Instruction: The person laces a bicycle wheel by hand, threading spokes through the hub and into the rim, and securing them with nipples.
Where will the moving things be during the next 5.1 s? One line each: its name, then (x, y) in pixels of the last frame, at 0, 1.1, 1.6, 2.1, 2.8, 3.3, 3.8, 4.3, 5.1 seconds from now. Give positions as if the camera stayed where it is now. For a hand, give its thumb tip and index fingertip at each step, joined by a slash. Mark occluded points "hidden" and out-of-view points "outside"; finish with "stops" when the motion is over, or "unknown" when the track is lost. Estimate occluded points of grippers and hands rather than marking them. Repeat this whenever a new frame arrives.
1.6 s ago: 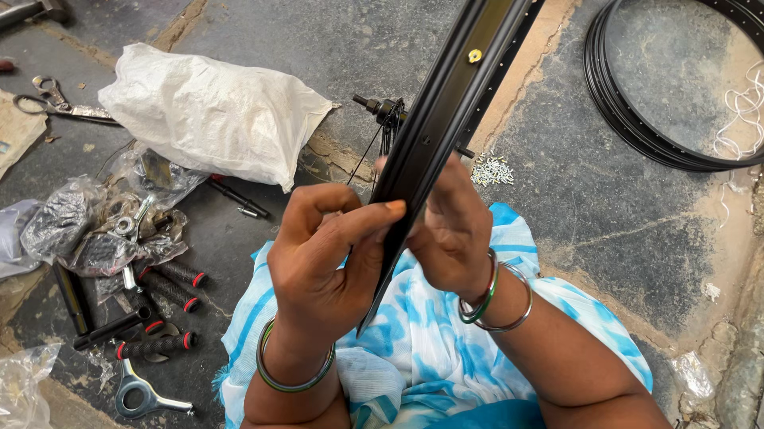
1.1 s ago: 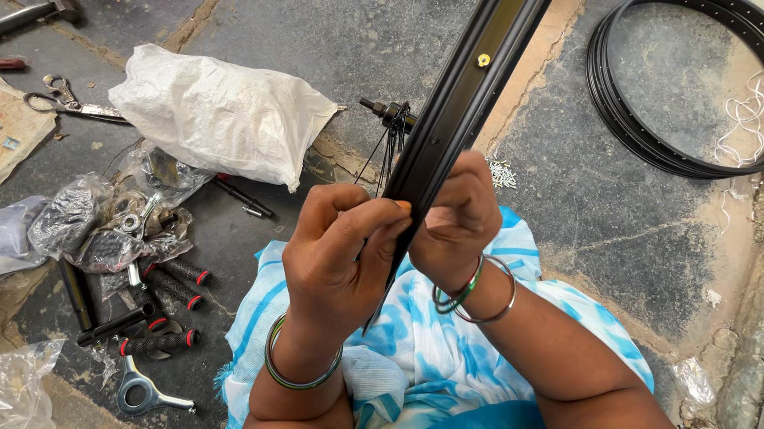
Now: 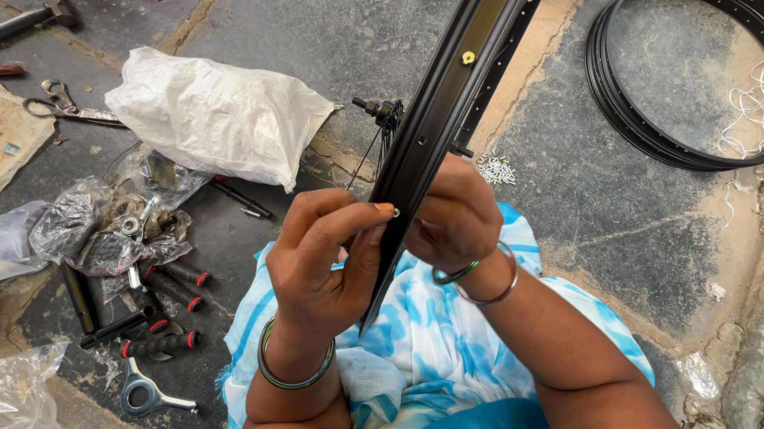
black bicycle wheel with hub and spokes: (430, 131) (435, 144) (424, 141) (410, 161) (383, 179) (394, 168) (391, 115) (415, 119) (391, 135)
left hand: (383, 218)/(380, 204) (352, 203)/(356, 194) (357, 216)/(332, 157) (358, 198)/(309, 157) (356, 155)/(314, 121) (369, 188)/(321, 130) (361, 199)/(316, 125) (373, 202)/(335, 138) (362, 180)/(315, 117)
right hand: (389, 205)/(401, 200) (388, 213)/(384, 166) (376, 183)/(387, 170) (542, 297)/(530, 280) (474, 391)/(461, 366) (399, 200)/(389, 181) (349, 30)/outside (324, 79)/(349, 34) (388, 171)/(401, 172)

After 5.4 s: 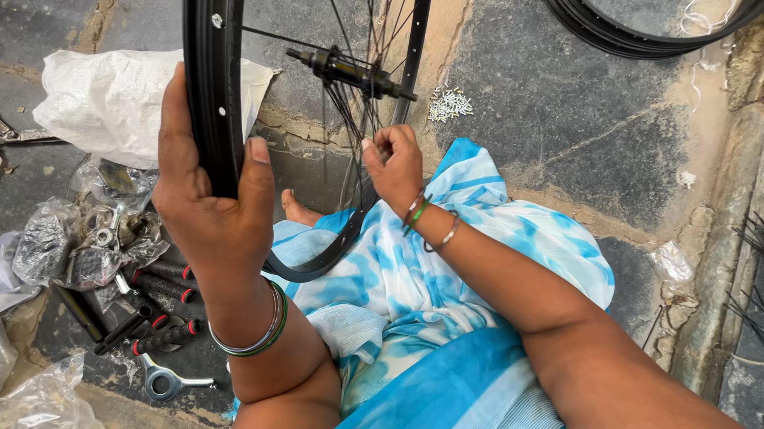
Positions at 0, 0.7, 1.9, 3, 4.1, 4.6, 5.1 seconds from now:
black bicycle wheel with hub and spokes: (316, 95) (330, 88) (319, 92) (323, 109) (332, 97) (325, 94) (327, 89)
left hand: (257, 143)/(179, 84) (280, 146)/(282, 132) (307, 154)/(291, 148) (306, 149)/(290, 135) (314, 151)/(303, 145) (320, 152)/(305, 146) (305, 156)/(302, 146)
right hand: (366, 139)/(380, 145) (345, 172)/(325, 125) (334, 177)/(340, 175) (385, 257)/(382, 253) (326, 161)/(336, 152) (341, 152)/(345, 129) (340, 175)/(339, 142)

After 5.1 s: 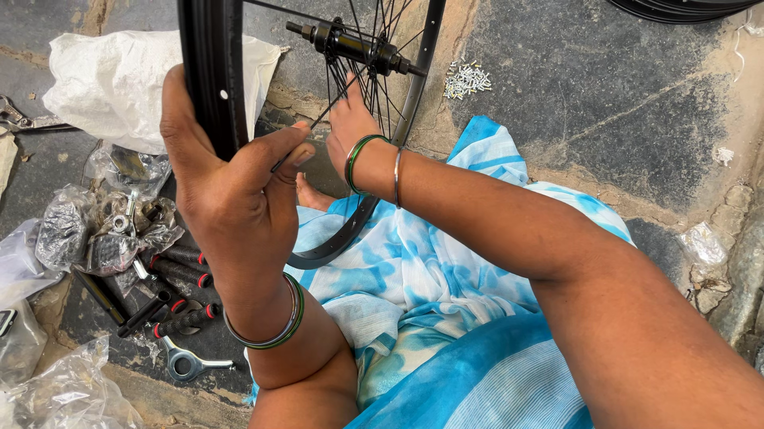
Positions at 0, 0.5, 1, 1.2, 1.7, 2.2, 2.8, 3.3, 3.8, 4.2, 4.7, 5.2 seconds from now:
black bicycle wheel with hub and spokes: (328, 72) (324, 69) (357, 42) (363, 33) (369, 31) (365, 27) (376, 23) (379, 39) (372, 32) (380, 35) (354, 31) (341, 46)
left hand: (302, 145)/(298, 135) (308, 137)/(289, 122) (256, 39)/(256, 20) outside outside outside outside unknown
right hand: (348, 162)/(345, 127) (350, 172)/(351, 167) (330, 120)/(331, 119) (316, 111)/(321, 105) (313, 112)/(326, 98) (331, 109)/(333, 102) (297, 151)/(309, 132) (316, 137)/(322, 137) (342, 112)/(332, 111) (384, 26)/(372, 21) (362, 57)/(353, 55) (357, 131)/(364, 94)

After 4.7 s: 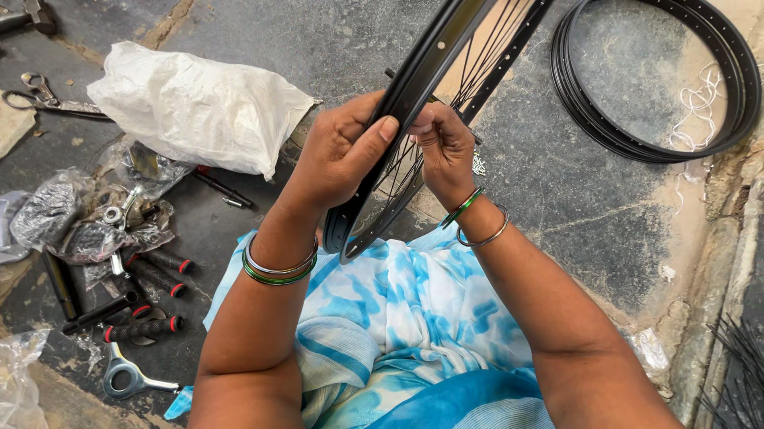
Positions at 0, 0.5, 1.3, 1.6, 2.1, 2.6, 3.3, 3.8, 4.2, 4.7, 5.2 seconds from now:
black bicycle wheel with hub and spokes: (427, 101) (419, 108) (414, 115) (416, 117) (422, 119) (407, 127) (418, 83) (415, 86) (417, 94) (411, 106) (411, 111)
small silver spoke nipple: hidden hidden hidden hidden hidden hidden hidden (497, 158) (497, 105) (429, 116) (354, 128)
left hand: (391, 128)/(409, 97) (394, 144)/(409, 112) (387, 139)/(407, 110) (390, 137)/(408, 116) (401, 143)/(419, 121) (394, 154)/(408, 126) (357, 172)/(366, 150) (368, 173)/(381, 142) (391, 159)/(408, 127) (399, 164)/(412, 128) (399, 166)/(413, 132)
right hand: (419, 122)/(411, 118) (402, 174)/(414, 148) (381, 183)/(376, 182) (381, 177)/(386, 177) (389, 187)/(388, 186) (534, 144)/(526, 145) (489, 171)/(493, 168) (493, 151)/(497, 152) (519, 99)/(506, 92) (384, 148)/(351, 120) (373, 145)/(346, 114)

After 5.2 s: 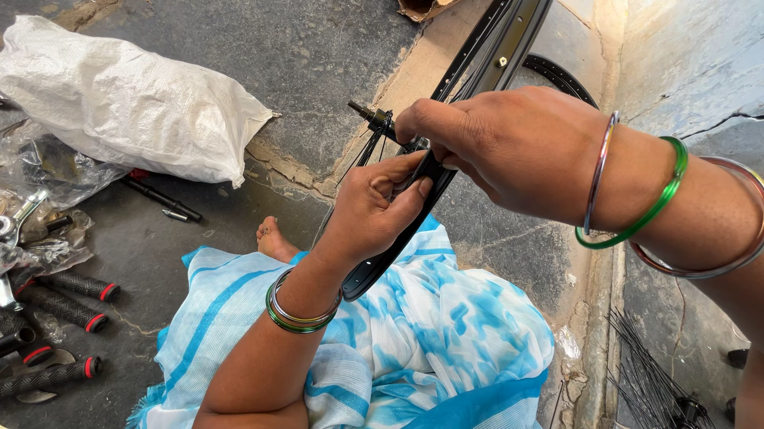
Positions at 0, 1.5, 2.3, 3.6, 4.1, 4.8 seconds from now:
black bicycle wheel with hub and spokes: (442, 137) (441, 125) (440, 130) (440, 123) (431, 120) (418, 119)
small silver spoke nipple: (421, 143) hidden (430, 106) (419, 148) (422, 114) (424, 87)
left hand: (427, 186)/(437, 157) (408, 194)/(406, 191) (403, 157)/(390, 136) (395, 173)/(375, 122) (372, 174)/(362, 187) (365, 172)/(385, 171)
right hand: (439, 160)/(416, 128) (422, 176)/(418, 154) (424, 167)/(410, 145) (410, 151)/(424, 158) (426, 116)/(415, 94) (417, 97)/(426, 90)

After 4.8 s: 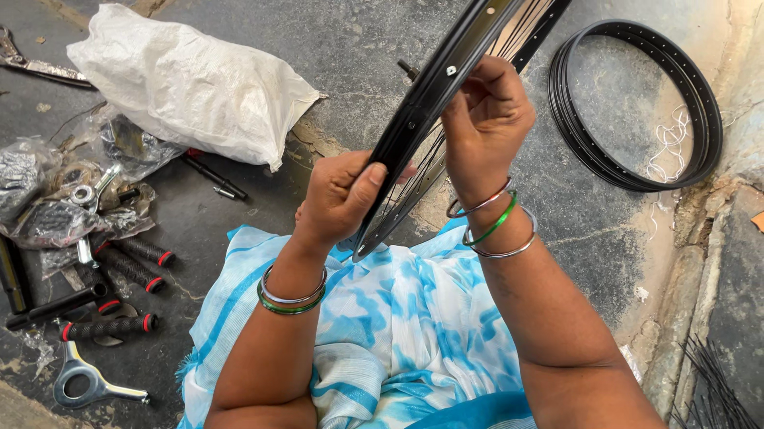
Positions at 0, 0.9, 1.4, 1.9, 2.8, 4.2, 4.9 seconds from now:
black bicycle wheel with hub and spokes: (444, 107) (436, 104) (422, 135) (364, 135) (453, 142) (420, 134) (435, 144)
small silver spoke nipple: (451, 70) (465, 59) hidden hidden hidden hidden hidden
left hand: (380, 166)/(406, 164) (387, 168)/(408, 160) (370, 164)/(387, 145) (297, 199)/(317, 210) (439, 187)/(449, 169) (434, 186)/(410, 187) (430, 205)/(409, 189)
right hand: (443, 82)/(455, 73) (453, 62)/(474, 63) (540, 103)/(543, 124) (441, 187)/(444, 182) (533, 176)/(522, 169) (413, 192)/(391, 161) (404, 194)/(388, 151)

